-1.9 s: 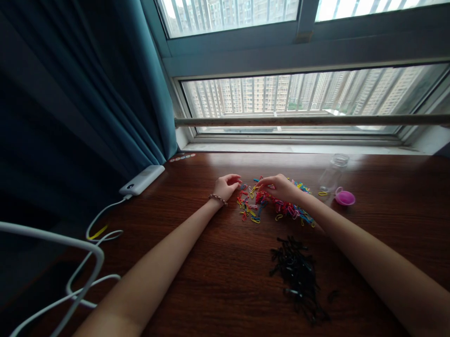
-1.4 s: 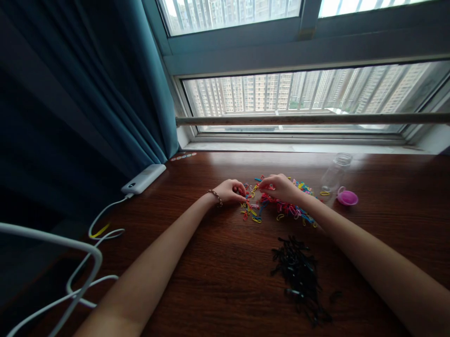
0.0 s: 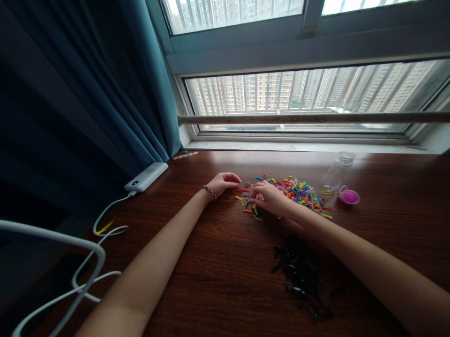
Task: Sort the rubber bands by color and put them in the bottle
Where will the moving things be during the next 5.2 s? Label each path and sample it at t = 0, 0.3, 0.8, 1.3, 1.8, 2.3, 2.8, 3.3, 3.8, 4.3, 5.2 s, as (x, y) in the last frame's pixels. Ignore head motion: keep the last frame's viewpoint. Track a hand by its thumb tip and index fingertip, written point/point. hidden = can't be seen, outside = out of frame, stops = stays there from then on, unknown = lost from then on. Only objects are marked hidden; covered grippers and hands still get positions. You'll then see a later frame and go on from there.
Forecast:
pile of colorful rubber bands: (290, 195) (290, 195) (290, 195) (286, 198) (286, 195) (288, 190) (288, 191) (286, 192) (277, 199) (281, 200) (286, 193)
left hand: (240, 186)/(240, 183) (233, 177)/(232, 175) (240, 183)/(241, 179) (264, 228)/(260, 186) (272, 189)/(273, 189) (257, 169)/(257, 169) (255, 167)/(260, 176) (263, 180)/(266, 168) (257, 175)/(255, 170) (260, 173)/(267, 177) (271, 183)/(273, 175)
right hand: (251, 201)/(253, 202) (249, 205)/(250, 205) (284, 225)/(282, 222) (303, 216)/(300, 199) (284, 183)/(282, 183) (305, 162)/(301, 165) (297, 171)/(291, 171) (295, 177)/(285, 174) (274, 189)/(266, 185) (272, 179)/(265, 179) (299, 182)/(294, 178)

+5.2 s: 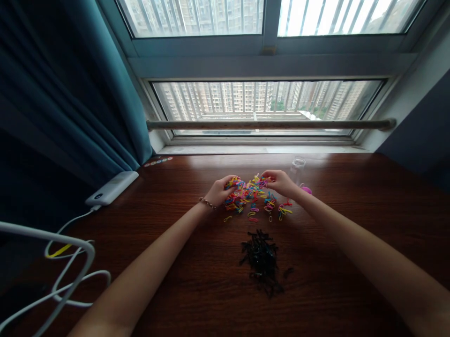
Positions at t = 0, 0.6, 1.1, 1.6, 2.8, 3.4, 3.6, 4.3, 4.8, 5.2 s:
clear plastic bottle: (296, 171) (296, 171) (296, 171) (296, 171) (296, 171) (296, 171) (298, 174) (309, 260) (305, 258) (282, 265)
pile of black rubber bands: (262, 258) (262, 258) (262, 258) (262, 258) (262, 258) (262, 258) (262, 258) (272, 254) (264, 242) (255, 237)
left hand: (240, 188)/(242, 180) (232, 185)/(232, 172) (226, 219)/(217, 208) (230, 211)/(230, 205) (244, 201)/(236, 180) (232, 245)/(234, 228) (252, 290)/(251, 244) (283, 279)/(277, 248) (272, 234)/(268, 241) (268, 236)/(265, 238)
right hand: (264, 185)/(260, 181) (265, 185)/(257, 181) (276, 214)/(275, 204) (278, 195)/(272, 196) (262, 201)/(269, 183) (292, 173)/(308, 158) (291, 170)/(300, 164) (312, 271)/(300, 241) (304, 273)/(300, 246) (277, 277)/(275, 253)

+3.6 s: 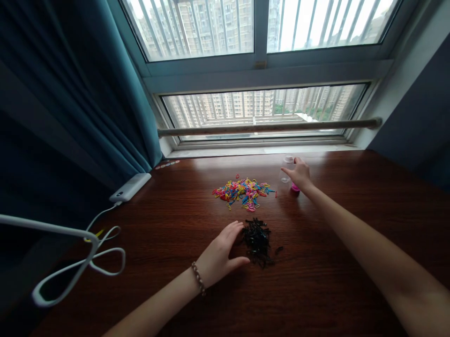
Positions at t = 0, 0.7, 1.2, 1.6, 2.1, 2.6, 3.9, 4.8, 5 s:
clear plastic bottle: (288, 169) (291, 234) (288, 232) (269, 237) (264, 237) (265, 237) (222, 220) (221, 226) (226, 229)
pile of black rubber bands: (257, 241) (266, 237) (259, 226) (251, 222) (246, 225) (248, 234) (255, 238) (251, 237) (255, 232)
left hand: (247, 261)/(246, 226) (273, 253)/(269, 231) (263, 216)/(261, 223) (259, 217)/(257, 220) (236, 200)/(256, 195) (241, 199)/(257, 191) (222, 231)/(220, 211) (221, 234)/(225, 216) (225, 237)/(230, 219)
right hand: (282, 166)/(290, 161) (295, 245)/(286, 222) (288, 245)/(285, 225) (265, 247)/(265, 231) (257, 243)/(259, 228) (259, 245)/(260, 227) (275, 256)/(279, 227) (257, 235)/(252, 233) (255, 228)/(254, 224)

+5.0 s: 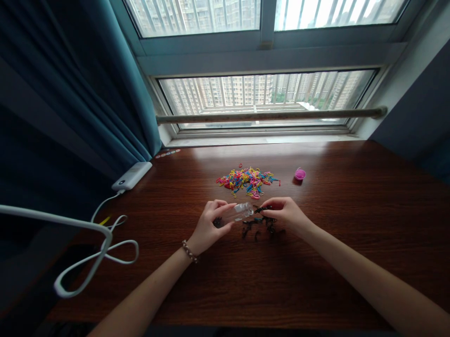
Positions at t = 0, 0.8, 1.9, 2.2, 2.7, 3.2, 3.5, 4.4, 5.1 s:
clear plastic bottle: (233, 214) (237, 217) (232, 208) (229, 206) (231, 209) (233, 213) (235, 212) (234, 213) (250, 209)
pile of black rubber bands: (261, 217) (260, 217) (260, 224) (253, 227) (261, 229) (259, 226) (261, 221) (254, 221) (259, 222)
left hand: (232, 222)/(236, 205) (238, 225)/(241, 207) (232, 216)/(234, 200) (231, 214)/(231, 197) (231, 217)/(233, 201) (233, 219)/(236, 205) (233, 220)/(238, 205) (234, 221)/(238, 204) (250, 217)/(247, 199)
right hand: (262, 213)/(260, 210) (264, 207)/(258, 195) (264, 200)/(259, 199) (247, 234)/(245, 217) (272, 226)/(269, 226) (268, 228)/(264, 227) (262, 216)/(261, 213) (255, 209)/(254, 204) (256, 231)/(257, 204)

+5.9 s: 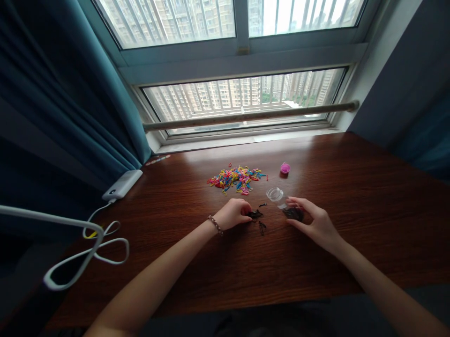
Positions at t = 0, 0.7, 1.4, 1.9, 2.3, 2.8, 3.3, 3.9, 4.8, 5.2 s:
clear plastic bottle: (285, 203) (273, 214) (274, 212) (290, 197) (300, 196) (298, 197) (297, 200) (276, 213) (273, 205) (234, 199)
pile of black rubber bands: (255, 216) (255, 206) (284, 218) (298, 206) (308, 206) (306, 207) (305, 209) (288, 219) (279, 216) (237, 209)
left hand: (252, 220)/(252, 215) (250, 211)/(250, 210) (253, 207)/(251, 199) (260, 216)/(267, 202) (258, 218)/(267, 216) (258, 239)/(262, 221) (255, 229)/(259, 232) (259, 209)/(258, 206) (255, 221)/(256, 196) (242, 209)/(237, 194)
right hand: (291, 220)/(289, 200) (287, 226)/(277, 206) (283, 225)/(274, 206) (296, 214)/(293, 193) (305, 214)/(305, 192) (304, 216)/(304, 193) (303, 218)/(301, 195) (286, 226)/(277, 206) (278, 225)/(276, 203) (258, 228)/(260, 218)

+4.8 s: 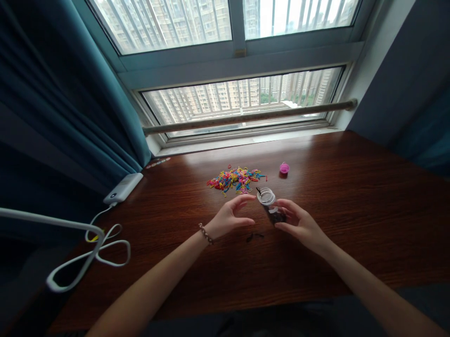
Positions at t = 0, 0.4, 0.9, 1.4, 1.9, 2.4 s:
clear plastic bottle: (271, 206) (232, 200) (216, 203) (221, 209) (231, 213) (263, 196)
pile of black rubber bands: (277, 216) (235, 210) (209, 213) (213, 218) (221, 220) (261, 206)
left hand: (254, 222)/(255, 197) (240, 210)/(236, 195) (222, 212)/(218, 199) (228, 218)/(224, 204) (236, 223)/(233, 209) (266, 217)/(259, 192)
right hand: (277, 226)/(274, 204) (257, 229)/(259, 219) (258, 239)/(257, 241) (252, 230)/(251, 232) (251, 205)/(251, 208) (262, 197)/(268, 171)

